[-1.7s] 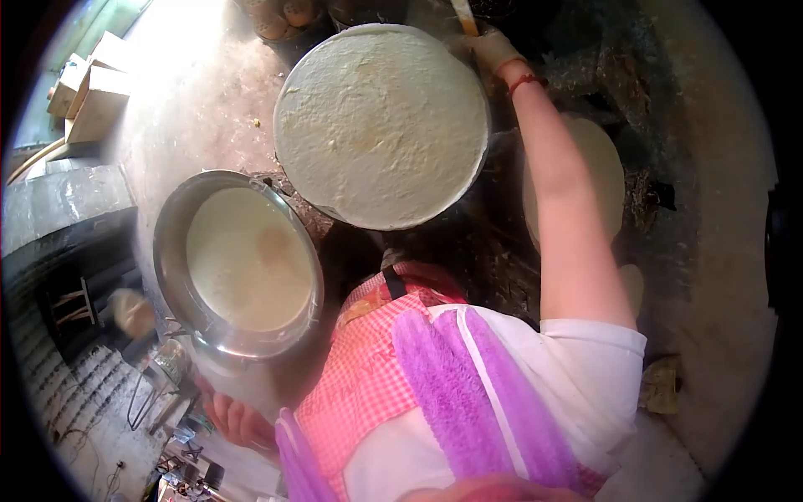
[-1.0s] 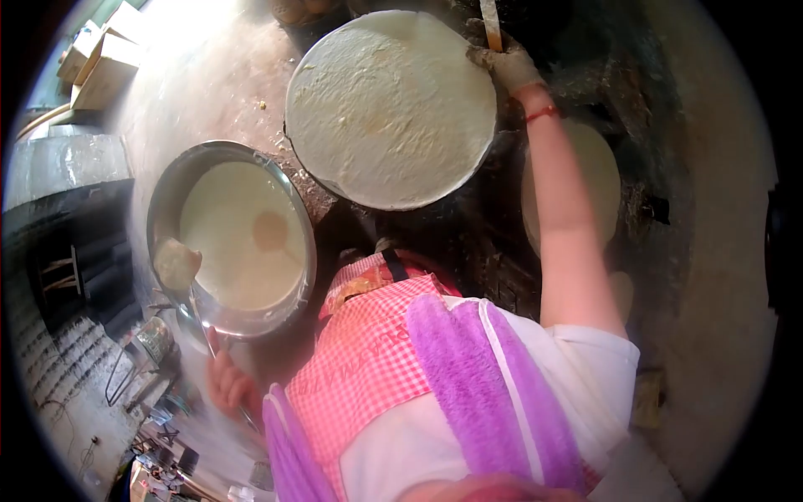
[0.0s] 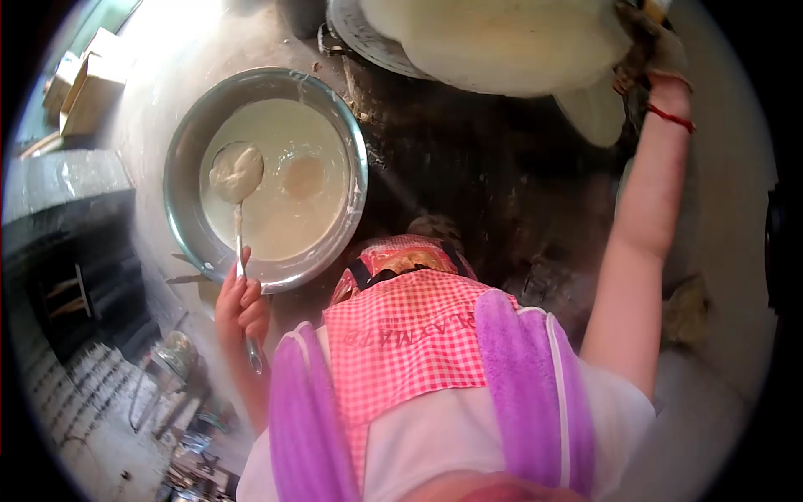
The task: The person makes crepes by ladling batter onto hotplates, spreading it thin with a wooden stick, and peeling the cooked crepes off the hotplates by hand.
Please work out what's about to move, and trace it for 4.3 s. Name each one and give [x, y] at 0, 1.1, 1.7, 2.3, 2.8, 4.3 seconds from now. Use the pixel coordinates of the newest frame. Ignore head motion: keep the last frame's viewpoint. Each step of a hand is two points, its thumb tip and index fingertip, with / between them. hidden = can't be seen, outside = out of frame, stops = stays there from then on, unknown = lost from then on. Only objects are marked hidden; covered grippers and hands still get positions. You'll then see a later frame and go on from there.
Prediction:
metal ladle: [238, 213] hidden [603, 392] [539, 127] [433, 9] [287, 5]
flat wooden spreading stick: [656, 10] hidden hidden [641, 162] [605, 121] outside
thin round crepe: [502, 38] [500, 474] [500, 474] hidden hidden hidden

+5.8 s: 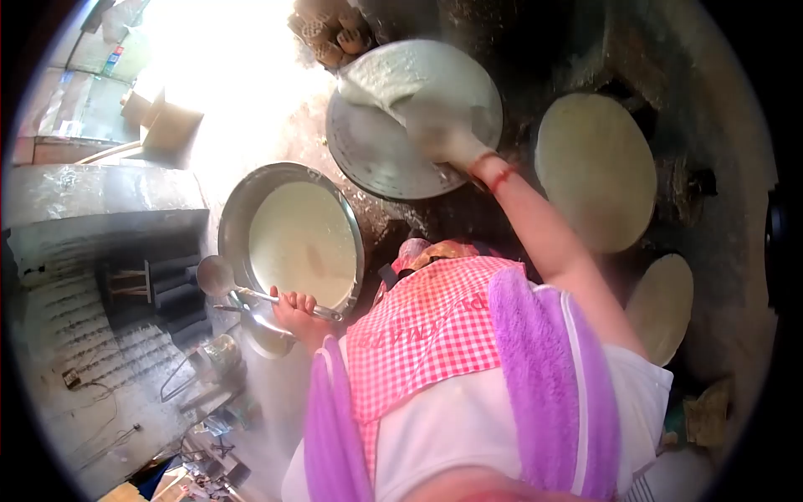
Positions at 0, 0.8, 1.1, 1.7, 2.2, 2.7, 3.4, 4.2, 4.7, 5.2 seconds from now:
metal ladle: [243, 291] [243, 255] [260, 211] [335, 205] [303, 213] [259, 281] [247, 271] [236, 251] [334, 209] [292, 170]
flat wooden spreading stick: [383, 108] [392, 110] [390, 100] [415, 168] [421, 164] [454, 188] [463, 154] [469, 124] [445, 168] [375, 156]
left hand: [278, 296]/[273, 287] [271, 267]/[269, 257] [281, 240]/[279, 228] [346, 264]/[333, 239] [312, 268]/[321, 243] [279, 304]/[287, 293] [268, 298]/[278, 285] [262, 283]/[268, 270] [344, 238]/[356, 228] [286, 216]/[311, 201]
right hand: [434, 144]/[429, 131] [455, 130]/[439, 115] [457, 120]/[444, 105] [475, 199]/[467, 183] [412, 218]/[413, 212] [475, 236]/[470, 242] [476, 193]/[473, 211] [465, 172]/[469, 160] [458, 216]/[455, 199] [434, 230]/[434, 213]

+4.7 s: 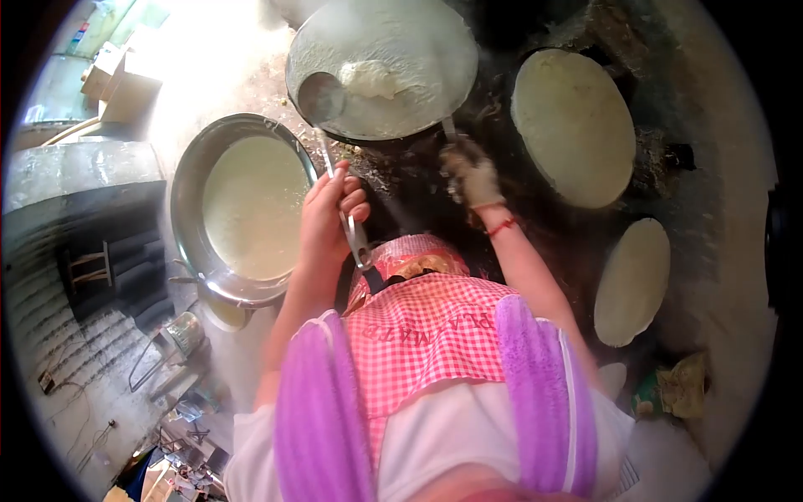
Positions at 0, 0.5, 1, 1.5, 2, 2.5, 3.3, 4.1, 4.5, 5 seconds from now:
metal ladle: [325, 141] [282, 93] [271, 94] [239, 122] [504, 168] [612, 214] [589, 144] [621, 289] [632, 250] [651, 268]
flat wooden spreading stick: [439, 110] [365, 95] [338, 97] [358, 69] [609, 312] [628, 311] [633, 335] [595, 339] [611, 278] [666, 332]
left hand: [336, 172]/[349, 162] [269, 148]/[301, 128] [278, 120]/[294, 110] [225, 156]/[250, 144] [446, 199]/[466, 198] [584, 215]/[594, 229] [558, 156]/[566, 166] [609, 299]/[604, 291] [621, 258]/[615, 263] [642, 259]/[635, 271]
right hand: [451, 159]/[448, 143] [426, 172]/[425, 156] [374, 141]/[380, 125] [383, 185]/[397, 145] [570, 328]/[566, 307] [595, 306]/[595, 294] [605, 317]/[606, 308] [562, 358]/[567, 356] [590, 296]/[596, 293] [627, 347]/[644, 345]

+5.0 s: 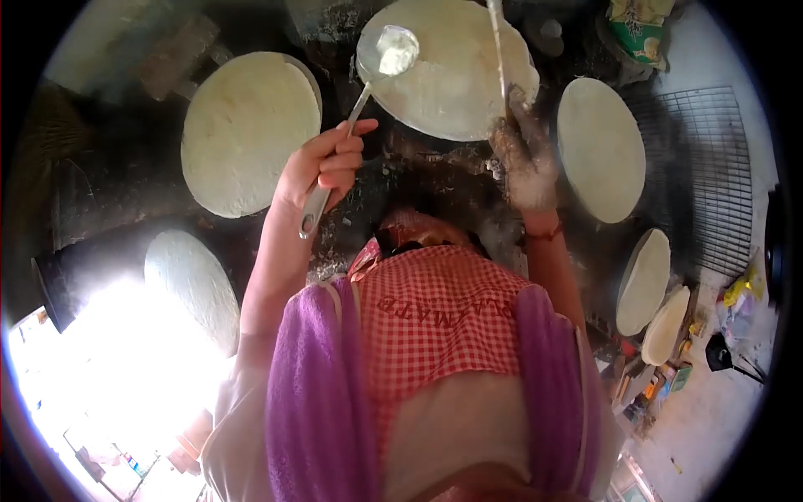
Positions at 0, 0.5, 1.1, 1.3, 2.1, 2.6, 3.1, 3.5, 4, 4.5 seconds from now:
metal ladle: [365, 95] [283, 201] [227, 252] [208, 282] [208, 339] [205, 342] [207, 356] [218, 332] [501, 283] [643, 302]
flat wooden spreading stick: [499, 53] [450, 66] [439, 120] [513, 143] [378, 3] [288, 53] [312, 35] [475, 37] [720, 323] [696, 318]
thin round crepe: [251, 134] [251, 134] [251, 134] [251, 134] [251, 134] [257, 142] [245, 129] [352, 140] [667, 304] [673, 341]
left hand: [337, 127]/[368, 126] [282, 257]/[302, 231] [233, 313]/[248, 288] [217, 331]/[228, 308] [233, 384]/[234, 356] [233, 383]/[231, 357] [230, 390]/[227, 366] [239, 376]/[241, 353] [469, 326]/[493, 311] [631, 329]/[633, 327]
right hand: [500, 140]/[509, 107] [488, 114]/[476, 97] [467, 173]/[465, 153] [501, 202]/[509, 187] [341, 62]/[338, 62] [288, 99]/[300, 76] [297, 102]/[316, 91] [445, 90]/[442, 86] [698, 332]/[700, 324] [683, 349]/[686, 349]

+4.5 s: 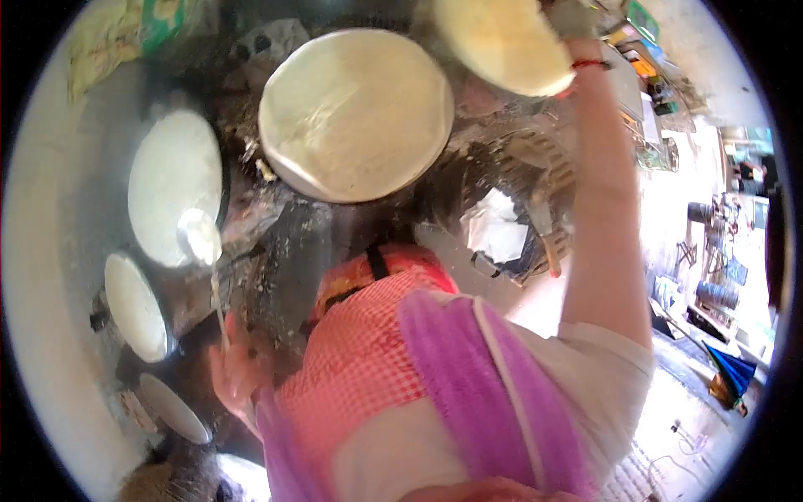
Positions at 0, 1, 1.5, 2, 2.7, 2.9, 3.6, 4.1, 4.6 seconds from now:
metal ladle: [213, 279] [200, 289] [185, 320] [205, 316] [195, 315] [199, 317] [219, 299] [223, 403] outside
flat wooden spreading stick: [395, 2] [413, 86] [222, 193] [498, 42] [495, 64] [548, 13] [436, 19] [382, 32] [324, 473]
thin round crepe: [356, 114] [356, 114] [356, 114] [359, 115] [348, 118] [370, 110] [514, 33] [493, 36] [493, 36]
left hand: [212, 347]/[233, 315] [194, 349]/[212, 319] [186, 373]/[201, 347] [205, 374]/[220, 341] [199, 365]/[211, 341] [200, 361]/[213, 338] [220, 369]/[234, 336] [256, 429]/[246, 412] outside
right hand: [549, 15]/[554, 6] [445, 156]/[450, 147] [271, 230]/[273, 212] [461, 85]/[468, 74] [419, 125]/[436, 100] [491, 57]/[481, 58] [523, 23]/[530, 17] [425, 128]/[418, 103] [332, 460]/[322, 457]

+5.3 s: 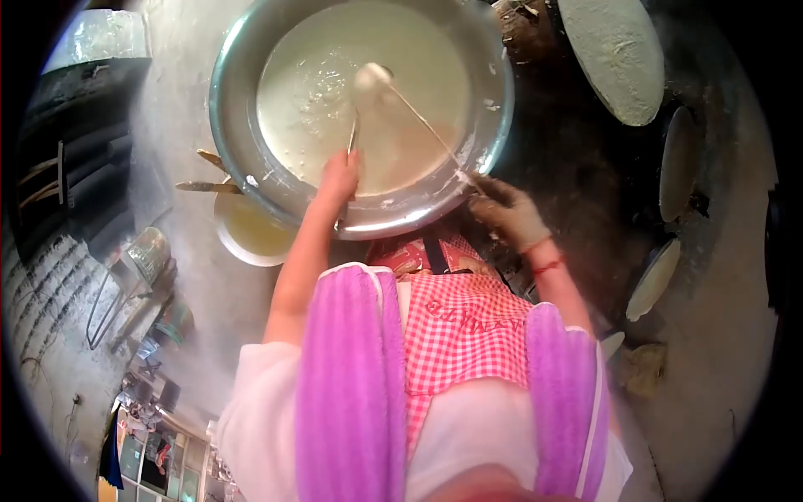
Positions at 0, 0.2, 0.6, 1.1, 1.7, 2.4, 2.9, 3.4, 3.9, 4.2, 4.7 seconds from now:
metal ladle: [356, 123] [389, 147] [482, 360] [528, 336] [735, 234] [702, 168] [711, 132] [699, 108] [726, 136] [731, 158] [731, 134]
flat wooden spreading stick: [429, 131] [445, 170] [546, 275] [504, 158] [669, 261] [690, 217] [677, 208] [684, 185] [689, 211] [698, 187] [687, 172]
left hand: [360, 152]/[361, 165] [391, 170]/[400, 182] [441, 368]/[488, 361] [394, 429]/[495, 379] [734, 224]/[730, 237] [691, 184]/[691, 177] [703, 147]/[694, 145] [687, 135]/[681, 129] [703, 175]/[700, 161] [706, 193]/[702, 176] [709, 175]/[705, 162]
right hand: [473, 214]/[469, 194] [483, 235]/[478, 210] [557, 312]/[566, 279] [561, 227]/[521, 192] [646, 279]/[642, 276] [673, 230]/[670, 223] [666, 219]/[666, 214] [669, 202]/[665, 199] [683, 226]/[680, 219] [684, 219]/[679, 212] [681, 218]/[682, 208]

